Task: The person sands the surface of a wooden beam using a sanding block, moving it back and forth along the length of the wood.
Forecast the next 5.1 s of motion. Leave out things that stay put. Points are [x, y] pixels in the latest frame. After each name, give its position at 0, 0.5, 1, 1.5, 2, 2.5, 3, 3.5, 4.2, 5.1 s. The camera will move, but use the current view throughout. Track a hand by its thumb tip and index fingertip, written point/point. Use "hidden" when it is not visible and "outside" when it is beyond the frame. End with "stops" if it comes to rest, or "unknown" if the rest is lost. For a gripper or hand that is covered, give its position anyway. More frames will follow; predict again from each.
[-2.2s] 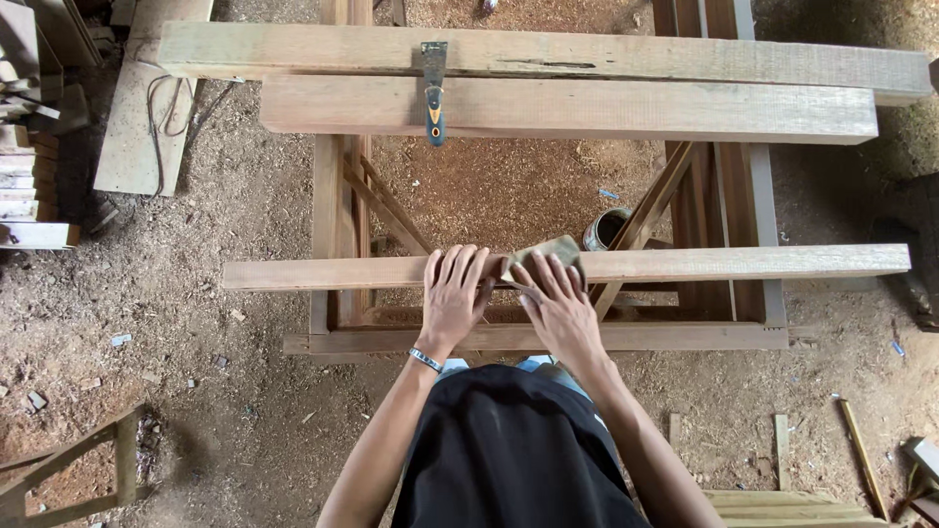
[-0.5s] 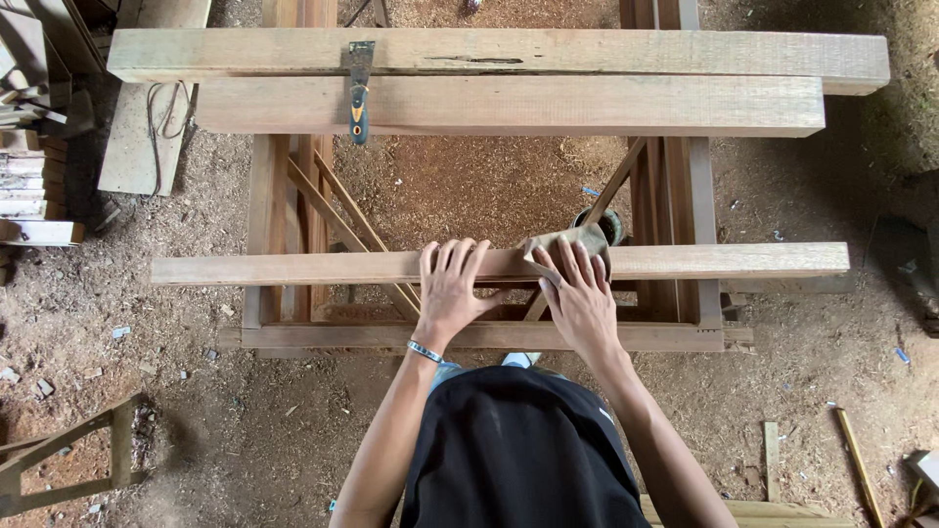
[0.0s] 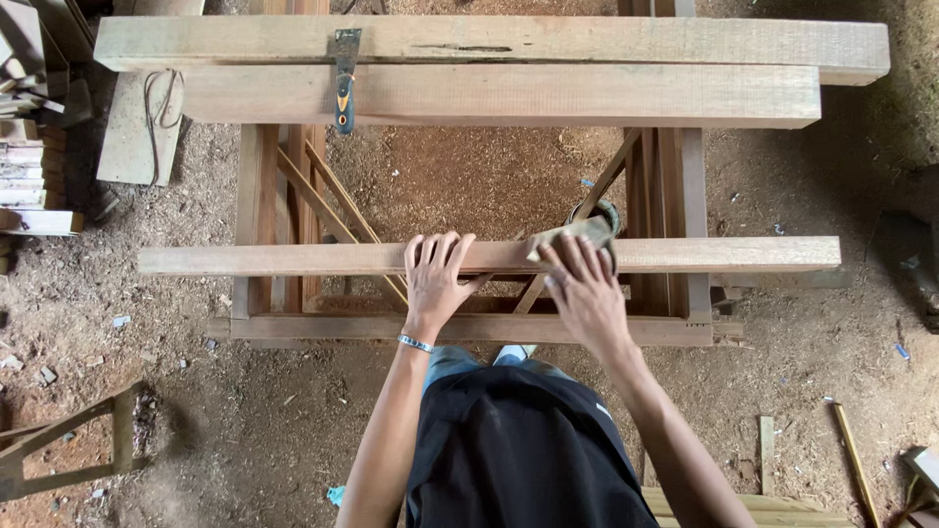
sandpaper sanding block: [574, 246] [595, 253] [591, 255] [598, 256] [617, 252] [648, 249] [639, 249] [649, 259] [626, 252] [634, 247]
left hand: [488, 280]/[467, 234] [484, 280]/[466, 234] [470, 279]/[463, 233] [485, 279]/[465, 236] [500, 257]/[478, 238] [554, 286]/[547, 240] [553, 286]/[544, 241] [545, 289]/[541, 241] [555, 281]/[537, 237] [564, 276]/[536, 237]
right hand: [545, 279]/[544, 244] [562, 274]/[565, 240] [563, 274]/[564, 241] [569, 278]/[569, 246] [590, 285]/[584, 252] [620, 278]/[620, 242] [610, 274]/[613, 239] [617, 279]/[622, 246] [604, 282]/[603, 249] [611, 278]/[611, 245]

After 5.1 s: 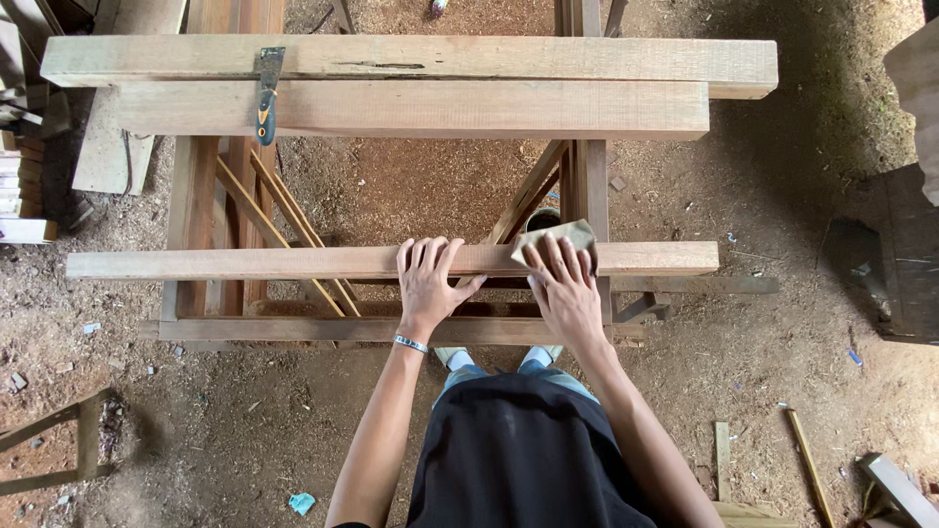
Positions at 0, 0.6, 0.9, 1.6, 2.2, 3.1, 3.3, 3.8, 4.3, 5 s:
sandpaper sanding block: [556, 248] [585, 259] [601, 248] [632, 261] [682, 255] [686, 258] [712, 251] [716, 250] [717, 251] [685, 248]
left hand: [485, 277]/[458, 239] [485, 276]/[458, 241] [499, 278]/[464, 240] [573, 284]/[551, 242] [583, 282]/[552, 247] stops
right hand: [535, 278]/[535, 246] [562, 288]/[559, 255] [572, 272]/[575, 239] [609, 290]/[606, 257] [654, 287]/[650, 253] [662, 291]/[656, 258] [684, 277]/[682, 244] [688, 273]/[686, 240] [688, 273]/[688, 240] [661, 270]/[661, 237]

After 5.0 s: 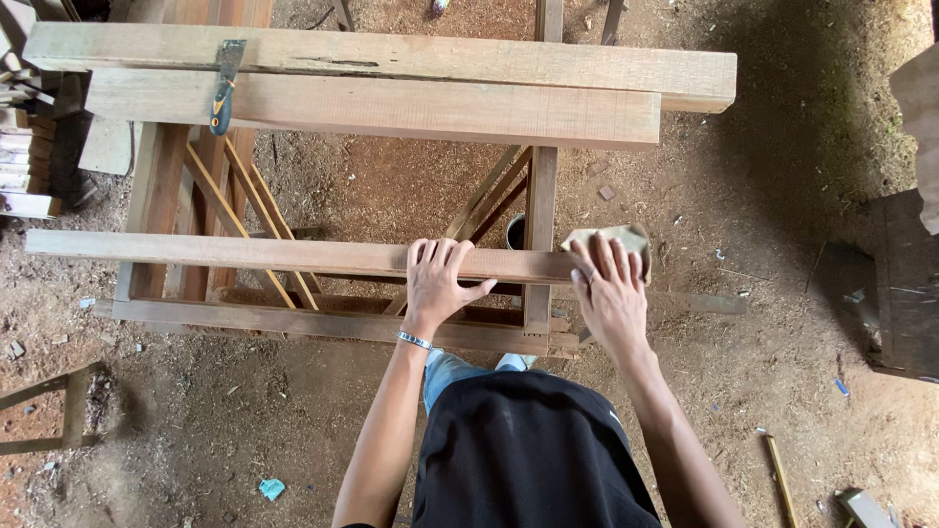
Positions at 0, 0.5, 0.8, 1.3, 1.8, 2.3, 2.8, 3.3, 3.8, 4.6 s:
sandpaper sanding block: [607, 252] [614, 249] [618, 262] [585, 267] [538, 263] [494, 257] [461, 257] [429, 254] [393, 251] [392, 243]
left hand: [498, 283]/[468, 245] [497, 284]/[467, 246] [495, 282]/[466, 245] [488, 284]/[462, 247] [440, 286]/[415, 231] [378, 276]/[344, 231] [371, 278]/[341, 233] [364, 277]/[336, 232] [360, 281]/[332, 230] [326, 280]/[270, 226]
right hand: [582, 274]/[585, 240] [585, 268]/[593, 238] [589, 285]/[590, 250] [556, 292]/[556, 260] [514, 288]/[514, 256] [472, 286]/[473, 253] [438, 286]/[440, 252] [407, 279]/[410, 248] [375, 278]/[377, 247] [371, 276]/[364, 244]

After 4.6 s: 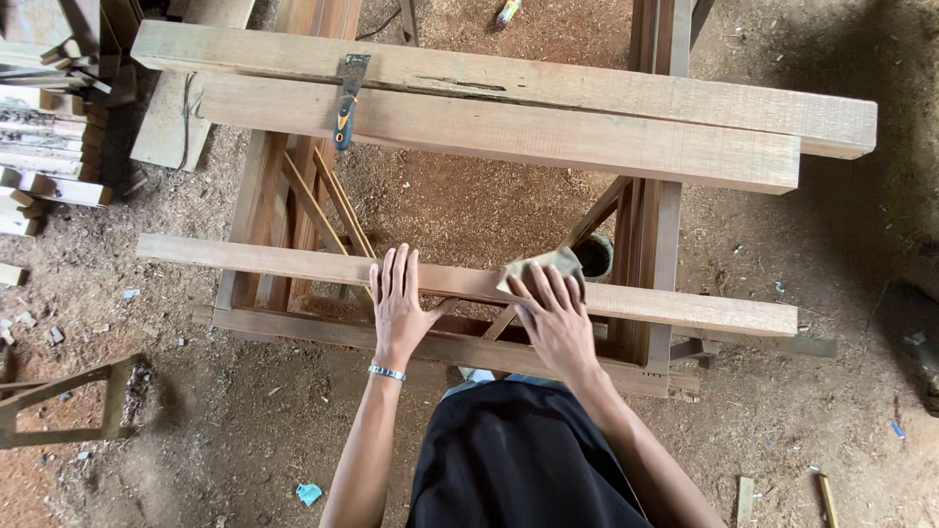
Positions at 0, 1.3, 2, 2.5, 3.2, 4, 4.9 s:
sandpaper sanding block: [541, 276] [452, 264] [455, 268] [434, 263] [400, 261] [404, 259] [328, 252]
left hand: [456, 304]/[411, 247] [418, 296]/[394, 238] [372, 289]/[344, 249] [370, 293]/[344, 254] [357, 278]/[346, 250] [239, 263]/[190, 220] [241, 267]/[192, 225]
right hand: [516, 307]/[510, 273] [432, 295]/[429, 262] [427, 291]/[430, 260] [412, 296]/[407, 261] [381, 294]/[376, 260] [380, 280]/[387, 248] [310, 281]/[314, 251]

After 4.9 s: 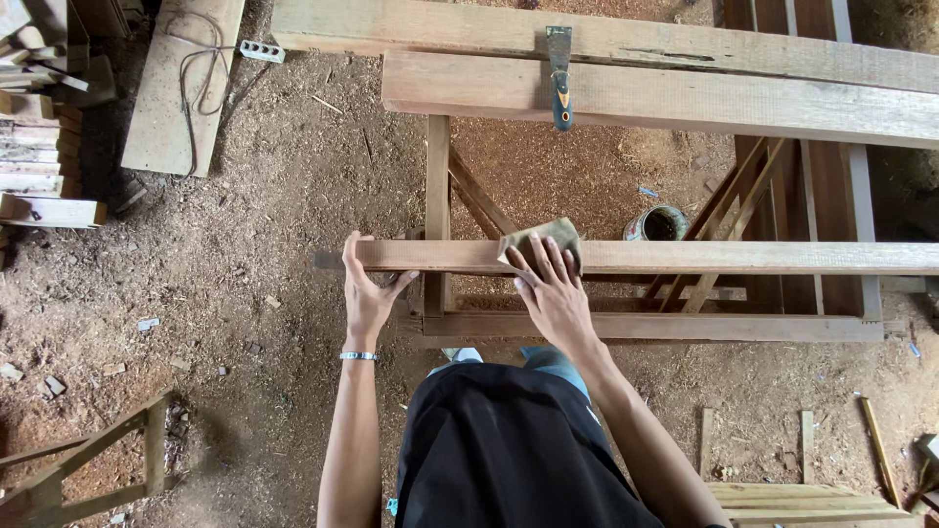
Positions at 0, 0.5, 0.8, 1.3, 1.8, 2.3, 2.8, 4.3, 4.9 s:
sandpaper sanding block: [540, 246] [510, 248] [529, 243] [500, 242] [468, 248] [452, 254] [436, 256] [401, 249] [365, 249]
left hand: [416, 273]/[352, 231] [416, 275]/[356, 234] [416, 276]/[357, 235] [415, 279]/[353, 239] [413, 280]/[354, 242] [408, 280]/[356, 245] [408, 277]/[356, 244] [396, 275]/[352, 248] [382, 270]/[364, 248]
right hand: [520, 279]/[516, 247] [494, 282]/[489, 249] [506, 273]/[503, 242] [478, 274]/[473, 242] [449, 286]/[437, 253] [435, 295]/[422, 263] [422, 296]/[408, 263] [389, 289]/[374, 257] [357, 290]/[336, 262]

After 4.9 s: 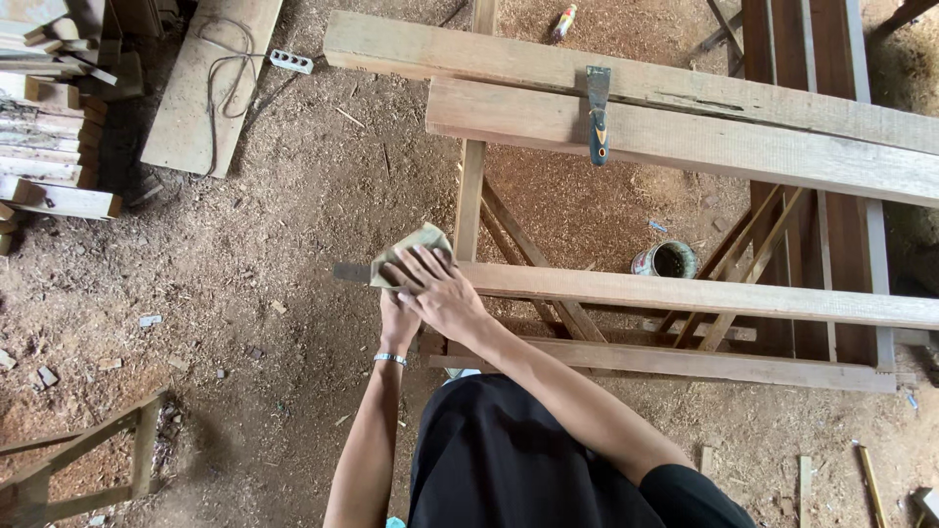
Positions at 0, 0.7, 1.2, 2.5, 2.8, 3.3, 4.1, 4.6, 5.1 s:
sandpaper sanding block: [412, 257] [427, 268] [454, 265] [475, 261] [505, 264] [513, 266] [502, 256] [514, 255] [519, 259]
left hand: [421, 279]/[404, 256] [424, 284]/[388, 257] [434, 289]/[386, 256] stops
right hand: [402, 296]/[385, 268] [417, 308]/[399, 280] [442, 304]/[430, 270] [459, 297]/[455, 262] [487, 302]/[482, 268] [494, 304]/[488, 269] [483, 292]/[481, 257] [497, 290]/[497, 256] [503, 292]/[502, 257]

